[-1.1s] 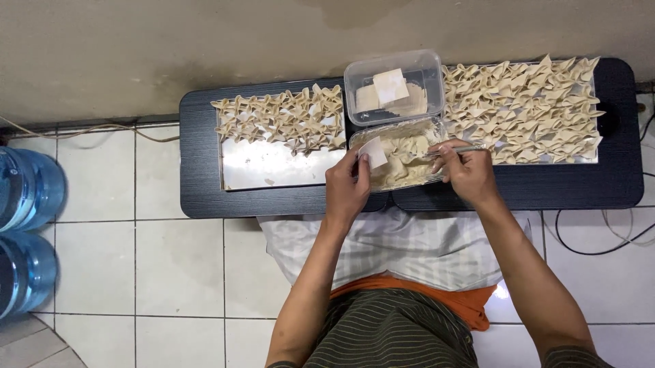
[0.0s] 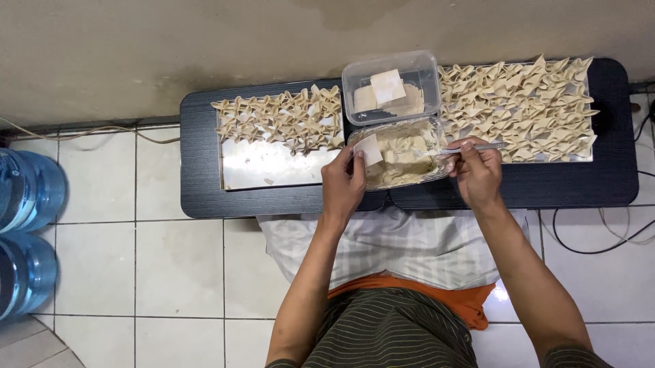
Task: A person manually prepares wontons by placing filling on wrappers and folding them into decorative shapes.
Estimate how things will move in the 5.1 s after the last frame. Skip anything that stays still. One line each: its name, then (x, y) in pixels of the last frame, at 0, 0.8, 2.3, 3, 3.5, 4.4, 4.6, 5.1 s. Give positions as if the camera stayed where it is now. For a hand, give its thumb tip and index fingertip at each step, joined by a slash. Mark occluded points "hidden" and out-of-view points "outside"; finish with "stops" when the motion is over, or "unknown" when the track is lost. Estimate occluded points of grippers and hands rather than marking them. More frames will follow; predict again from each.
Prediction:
metal spoon: (458, 150) (484, 141) (440, 146) (443, 147) (458, 145) (480, 145) (479, 147) (444, 153)
right hand: (466, 142)/(452, 148) (495, 132)/(477, 137) (436, 143)/(425, 148) (449, 138)/(435, 143) (463, 137)/(449, 140) (489, 136)/(471, 139) (480, 140)/(465, 142) (444, 149)/(435, 148)

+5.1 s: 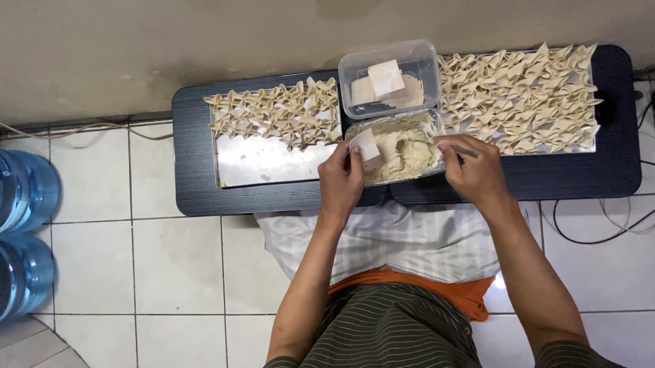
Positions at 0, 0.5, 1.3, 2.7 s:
metal spoon: (442, 146) (440, 142) (451, 142) (463, 144)
square wonton wrapper: (364, 146) (364, 146) (363, 146) (379, 152)
left hand: (355, 149)/(359, 138) (355, 149)/(359, 138) (353, 149)/(358, 138) (371, 158)/(377, 166)
right hand: (442, 142)/(433, 142) (439, 139)/(430, 143) (446, 139)/(433, 143) (474, 137)/(462, 140)

